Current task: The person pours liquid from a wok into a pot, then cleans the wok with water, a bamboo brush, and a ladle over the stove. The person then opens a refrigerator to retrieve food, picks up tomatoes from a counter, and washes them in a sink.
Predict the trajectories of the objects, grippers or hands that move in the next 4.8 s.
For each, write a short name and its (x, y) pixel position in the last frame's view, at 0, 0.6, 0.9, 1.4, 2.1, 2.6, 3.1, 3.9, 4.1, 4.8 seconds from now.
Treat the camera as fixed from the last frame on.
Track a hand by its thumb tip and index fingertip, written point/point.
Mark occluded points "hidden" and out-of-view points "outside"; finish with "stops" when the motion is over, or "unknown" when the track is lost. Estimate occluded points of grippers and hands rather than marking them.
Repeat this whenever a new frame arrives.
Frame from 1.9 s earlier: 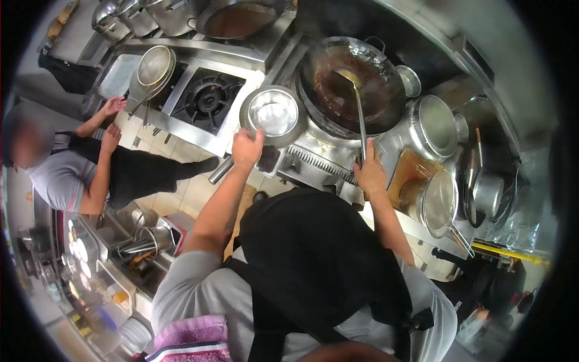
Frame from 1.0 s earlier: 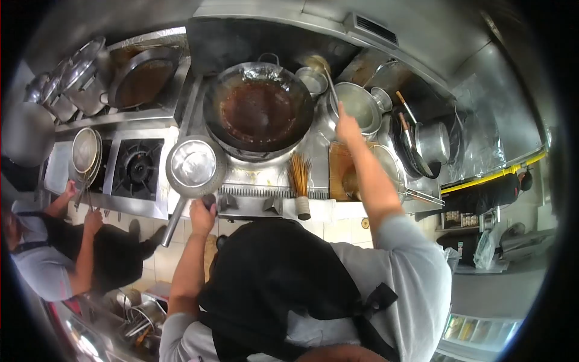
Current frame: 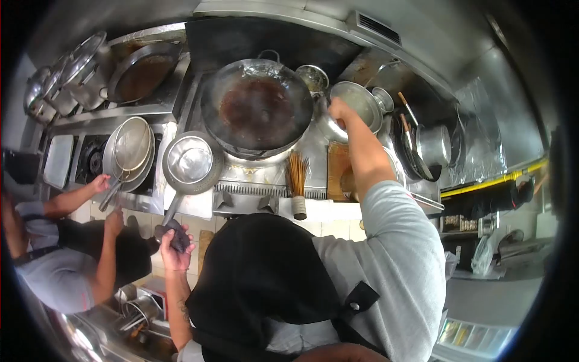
large black wok: (258, 106) (258, 106) (258, 106) (258, 106) (255, 105) (257, 108) (262, 135) (255, 137) (254, 136) (254, 129)
long metal ladle: (320, 91) (354, 118) (358, 124) (343, 162) (347, 139) (305, 64) (271, 89) (239, 88) (231, 86) (222, 78)
small dark cloth: (175, 237) (179, 218) (185, 217) (190, 210) (240, 152) (231, 155) (225, 188) (212, 204) (210, 203) (208, 198)
left hand: (169, 228)/(178, 223) (176, 209)/(185, 205) (192, 210)/(193, 205) (195, 202)/(203, 199) (245, 138)/(245, 142) (242, 152)/(242, 156) (239, 188)/(239, 190) (225, 201)/(223, 205) (224, 201)/(222, 205) (221, 197)/(220, 203)
right hand: (332, 111)/(327, 108) (357, 129)/(358, 128) (361, 132)/(362, 136) (343, 203)/(351, 188) (341, 198)/(351, 175) (326, 90)/(322, 71) (313, 113)/(300, 91) (295, 113)/(279, 80) (290, 108)/(273, 76) (282, 94)/(258, 61)

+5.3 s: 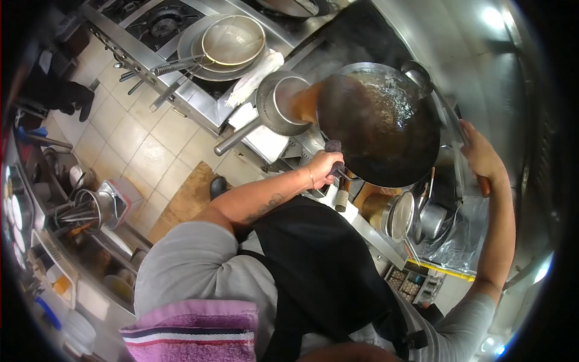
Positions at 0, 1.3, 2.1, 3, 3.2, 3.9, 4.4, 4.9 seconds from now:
large black wok: (378, 124) (379, 106) (371, 109) (373, 110) (369, 110) (377, 113) (375, 112) (372, 108)
long metal ladle: (437, 98) (436, 70) (442, 88) (345, 103) (376, 97) (355, 114) (366, 113) (378, 107)
small dark cloth: (334, 150) (323, 150) (318, 142) (319, 144) (318, 144) (323, 148) stops
left hand: (341, 156)/(339, 162) (332, 151)/(330, 157) (327, 148)/(324, 153) (326, 146)/(324, 152) (325, 146)/(323, 152) (330, 150)/(327, 155) stops
right hand: (468, 148)/(464, 119) (475, 128)/(468, 91) (437, 160)/(449, 131) (355, 172)/(361, 146) (374, 153)/(384, 130) (363, 179)/(369, 156) (369, 177)/(379, 153) (376, 164)/(386, 142)

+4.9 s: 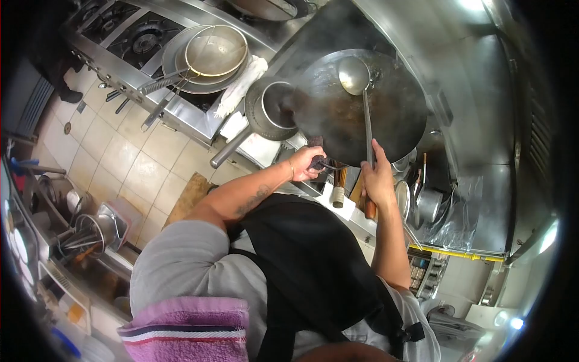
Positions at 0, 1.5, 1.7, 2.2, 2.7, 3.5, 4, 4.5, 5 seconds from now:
large black wok: (360, 108) (353, 103) (354, 103) (354, 103) (348, 96) (353, 98) (355, 100) (356, 99) (355, 94)
long metal ladle: (365, 105) (378, 120) (335, 122) (351, 118) (362, 112) (346, 110) (367, 114) (353, 114) (348, 122)
small dark cloth: (316, 154) (312, 150) (314, 146) (315, 149) (313, 146) (315, 143) (316, 142) (318, 149) (317, 141)
left hand: (324, 151)/(319, 157) (320, 148)/(319, 153) (321, 147)/(319, 152) (321, 148)/(319, 153) (319, 143)/(318, 150) (323, 144)/(323, 151) (324, 144)/(323, 150) (325, 143)/(325, 150) (326, 141)/(324, 146)
right hand: (369, 160)/(376, 138) (369, 185)/(380, 159) (346, 191)/(353, 166) (360, 193)/(368, 164) (362, 185)/(371, 158) (356, 182)/(362, 156) (370, 187)/(378, 164) (358, 178)/(366, 154) (357, 193)/(363, 168)

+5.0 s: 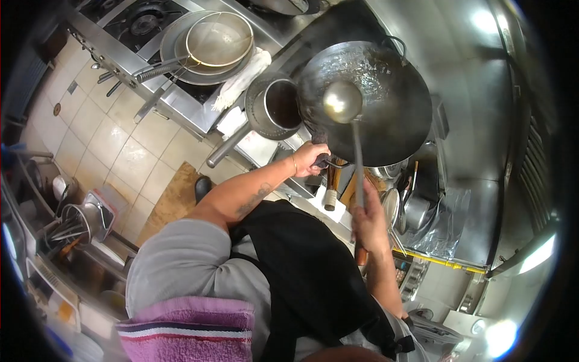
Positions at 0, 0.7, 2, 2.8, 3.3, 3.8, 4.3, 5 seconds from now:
large black wok: (365, 104) (360, 104) (359, 109) (357, 113) (353, 106) stops
long metal ladle: (356, 134) (385, 125) (322, 130) (395, 166) (402, 168) (362, 135) (358, 115) (358, 115)
small dark cloth: (320, 148) (318, 146) (322, 159) (341, 137) (335, 137) (296, 141) (266, 90) (245, 128)
left hand: (329, 148)/(326, 153) (327, 146)/(325, 151) (330, 148)/(328, 154) (346, 140)/(343, 141) (342, 125)/(338, 135) (307, 136)/(304, 142) (277, 87)/(274, 91) (255, 122)/(256, 124)
right hand: (357, 206)/(365, 182) (384, 207)/(395, 179) (345, 211)/(351, 181) (399, 179)/(399, 180) (415, 199)/(414, 193) (378, 172)/(376, 167) (312, 115)/(309, 114) (315, 99)/(312, 98)

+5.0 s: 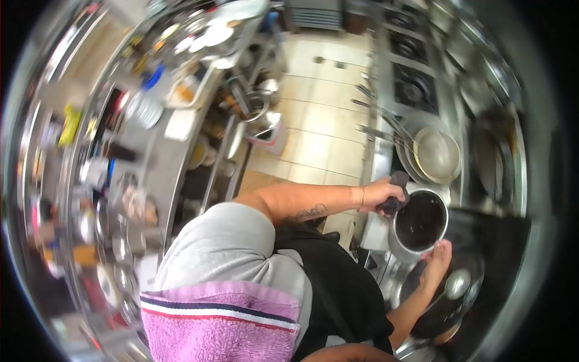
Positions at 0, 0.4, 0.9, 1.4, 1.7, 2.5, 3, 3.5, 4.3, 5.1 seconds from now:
long metal ladle: (443, 295) (443, 295) (443, 295) (443, 295) (443, 295) (443, 295) (427, 307) outside (418, 360) outside
small steel pot: (420, 222) (309, 160) (176, 148) (144, 160) (131, 157) hidden hidden hidden hidden hidden
perforated metal skimmer: (400, 252) (400, 252) (400, 252) (400, 252) (400, 252) (400, 252) (400, 252) (423, 242) (446, 325) (454, 332)
small dark cloth: (395, 192) (246, 160) (144, 167) (126, 177) (117, 173) (281, 162) (390, 200) (381, 207) (434, 306) (437, 313)
left hand: (402, 195)/(402, 198) (250, 154)/(258, 159) (143, 161)/(149, 161) (123, 171)/(126, 171) (114, 168)/(117, 168) (292, 157)/(294, 157) (396, 206)/(396, 206) (388, 209)/(384, 218) (432, 315)/(429, 312) (430, 321)/(432, 315)
right hand: (438, 240)/(437, 238) (338, 161)/(339, 164) (183, 131)/(184, 132) (147, 144)/(148, 144) (137, 142)/(136, 140) (369, 214)/(374, 209) (391, 333)/(397, 329) outside outside outside

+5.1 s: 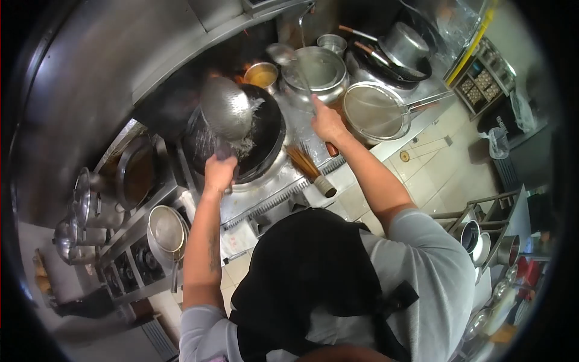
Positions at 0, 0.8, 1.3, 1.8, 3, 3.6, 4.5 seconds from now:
long metal ladle: (299, 72) (253, 101) (304, 89) (269, 72) (291, 166) (229, 262) (181, 272)
perforated metal skimmer: (226, 109) (229, 124) (202, 117) (199, 214) (205, 215) (168, 232) (178, 248)
small dark cloth: (224, 158) (214, 165) (211, 180) (219, 267) (220, 275) (189, 303) (194, 307)
left hand: (234, 156)/(232, 158) (220, 158)/(224, 161) (215, 184)/(204, 175) (221, 260)/(222, 257) (222, 272)/(227, 265) (192, 300)/(192, 294) (197, 304)/(198, 300)
right hand: (310, 117)/(312, 92) (279, 109)/(279, 103) (318, 112)/(320, 92) (284, 69)/(287, 70) (327, 154)/(331, 159) (271, 251)/(273, 249) (224, 263)/(216, 263)

